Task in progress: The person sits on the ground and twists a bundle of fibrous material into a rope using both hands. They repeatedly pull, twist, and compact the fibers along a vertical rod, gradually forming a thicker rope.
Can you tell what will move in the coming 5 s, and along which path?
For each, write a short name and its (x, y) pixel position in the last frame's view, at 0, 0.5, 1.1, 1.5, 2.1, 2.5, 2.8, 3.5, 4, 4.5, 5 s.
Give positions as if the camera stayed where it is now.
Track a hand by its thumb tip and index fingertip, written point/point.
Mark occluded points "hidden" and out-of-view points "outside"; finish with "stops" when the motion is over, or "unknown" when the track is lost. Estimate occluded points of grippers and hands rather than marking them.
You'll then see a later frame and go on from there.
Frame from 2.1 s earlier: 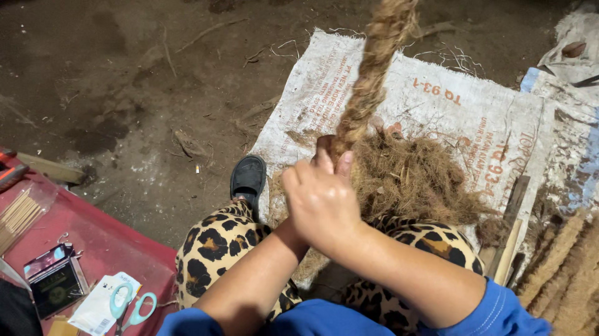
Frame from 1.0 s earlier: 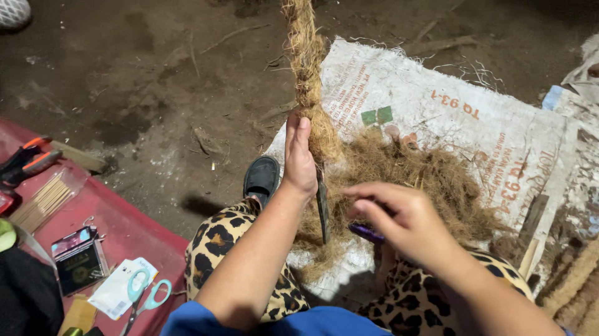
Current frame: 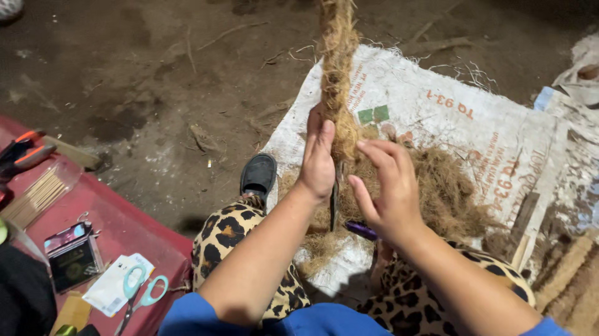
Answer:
coir-wrapped pole: (335, 93) (382, 102) (368, 107) (343, 104) (315, 94) (336, 103) (374, 107) (407, 110) (379, 109) (355, 109) (376, 112)
left hand: (326, 121)/(335, 98) (378, 148)/(367, 111) (364, 144)/(377, 135) (345, 133)/(367, 128) (311, 122)/(344, 117) (339, 140)/(345, 128) (365, 166)/(369, 171) (365, 165)/(350, 184) (346, 152)/(354, 150) (329, 137)/(356, 132) (338, 140)/(358, 126)
right hand: (357, 178)/(367, 147) (375, 141)/(376, 126) (378, 146)/(383, 126) (361, 163)/(370, 154) (422, 161)/(412, 168) (379, 190)/(371, 197) (320, 192)/(325, 189) (295, 173)/(300, 171) (289, 212)/(290, 202) (366, 148)/(380, 129) (363, 153)/(366, 141)

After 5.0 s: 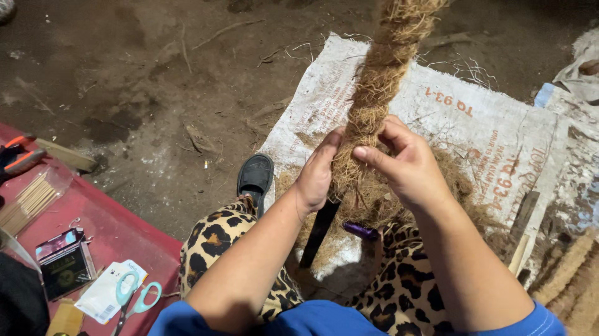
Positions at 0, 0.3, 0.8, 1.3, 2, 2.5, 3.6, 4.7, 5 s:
coir-wrapped pole: (370, 110) (409, 104) (446, 84) (435, 100) (480, 99) (518, 96) (367, 110) (353, 100) (324, 93)
left hand: (332, 139)/(352, 124) (288, 119)/(328, 122) (287, 132)/(310, 150) (279, 114)/(279, 107) (272, 143)/(264, 129) (280, 158)/(267, 152) (273, 109)/(258, 96) (327, 139)/(337, 126) (313, 128)/(329, 116)
right hand: (357, 152)/(360, 140) (393, 127)/(396, 109) (433, 99)/(446, 87) (431, 130)/(426, 101) (478, 120)/(487, 102) (512, 118)/(535, 100) (356, 144)/(365, 142) (358, 138)/(356, 101) (349, 132)/(344, 154)

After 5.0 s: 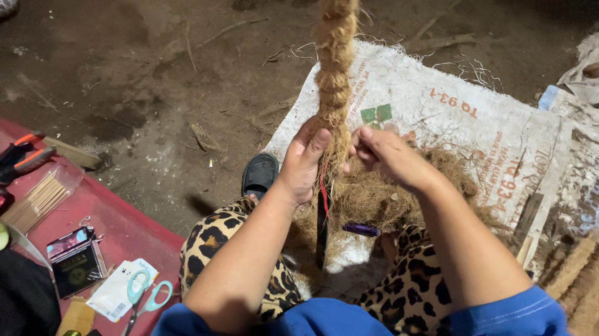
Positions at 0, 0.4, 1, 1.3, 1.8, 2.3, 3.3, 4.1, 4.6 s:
coir-wrapped pole: (334, 95) (343, 95) (362, 103) (313, 97) (323, 97) (357, 107) (342, 107) (372, 122) (358, 123)
left hand: (323, 130)/(339, 118) (330, 131)/(341, 122) (353, 138)/(349, 125) (317, 123)/(311, 111) (328, 127)/(322, 116) (350, 139)/(325, 127) (342, 149)/(338, 125) (353, 167)/(360, 141) (339, 166)/(347, 148)
right hand: (358, 134)/(351, 155) (416, 104)/(405, 124) (440, 87)/(436, 111) (436, 104)/(437, 132) (379, 145)/(389, 162) (303, 179)/(314, 177) (376, 196)/(379, 193) (406, 167)/(432, 198) (381, 165)/(407, 190)

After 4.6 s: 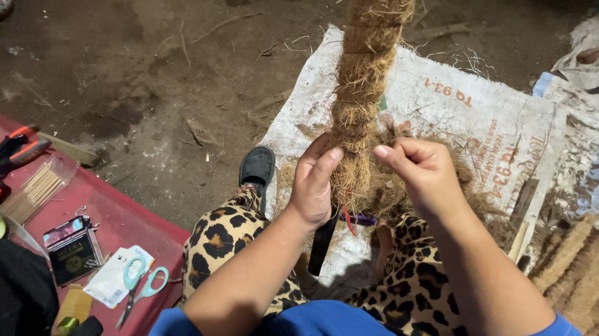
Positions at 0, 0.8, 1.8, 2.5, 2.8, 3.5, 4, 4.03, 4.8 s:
coir-wrapped pole: (357, 110) (366, 115) (375, 123) (338, 103) (330, 102) (359, 114) (352, 114) (351, 113) (331, 103)
left hand: (338, 154)/(346, 136) (335, 161)/(348, 131) (341, 150)/(366, 143) (324, 135)/(331, 118) (318, 133)/(331, 114) (333, 149)/(360, 144) (340, 140)/(366, 137) (331, 135)/(359, 133) (323, 136)/(334, 114)
right hand: (380, 152)/(406, 177) (369, 159)/(390, 171) (367, 167)/(367, 168) (367, 148)/(380, 166) (373, 137)/(386, 156) (363, 147)/(378, 148) (359, 151)/(360, 150) (358, 149)/(360, 148) (358, 156)/(373, 167)

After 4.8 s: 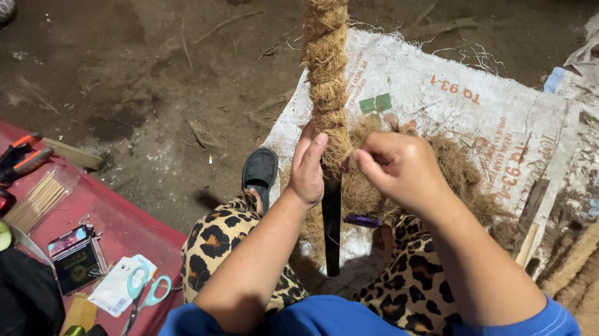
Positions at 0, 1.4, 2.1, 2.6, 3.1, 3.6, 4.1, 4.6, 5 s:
coir-wrapped pole: (328, 101) (374, 98) (350, 101) (344, 104) (353, 107) (352, 100) (335, 96) (332, 98) (328, 102)
left hand: (321, 135)/(332, 112) (348, 145)/(360, 131) (331, 133)/(332, 120) (322, 141)/(345, 139) (324, 129)/(359, 149) (329, 132)/(351, 116) (317, 124)/(329, 112) (313, 124)/(341, 126) (326, 139)/(337, 116)
right hand: (356, 154)/(372, 165) (354, 133)/(363, 132) (364, 145)/(376, 160) (354, 144)/(366, 157) (343, 160)/(357, 158) (359, 135)/(363, 125) (373, 135)/(365, 135) (357, 140)/(365, 142) (351, 136)/(361, 138)

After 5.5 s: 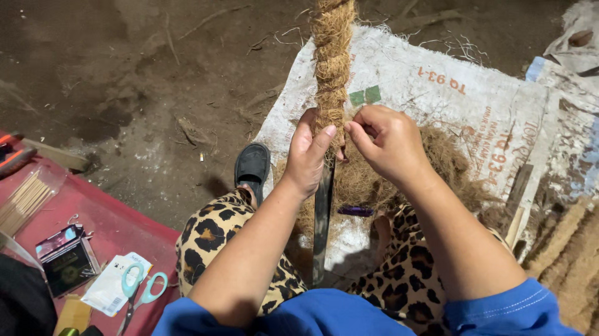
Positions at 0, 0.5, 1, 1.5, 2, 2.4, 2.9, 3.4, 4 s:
coir-wrapped pole: (330, 90) (335, 94) (273, 83) (254, 67) (267, 60) (264, 69) stops
clump of loose coconut fiber: hidden hidden hidden hidden (373, 158) (382, 136) (439, 63) (477, 71) (441, 70)
left hand: (331, 128)/(328, 107) (331, 127)/(335, 106) (278, 95)/(279, 84) (261, 64)/(253, 46) (278, 80)/(260, 52) (273, 84)/(260, 61) (275, 85)/(264, 62) (283, 87)/(269, 61) (275, 88)/(269, 66)
right hand: (350, 127)/(361, 130) (353, 136)/(362, 144) (377, 150)/(368, 159) (370, 204)/(360, 208) (359, 188)/(344, 165) (405, 133)/(405, 132) (478, 53)/(479, 37) (482, 55)/(486, 38) (463, 66)/(471, 41)

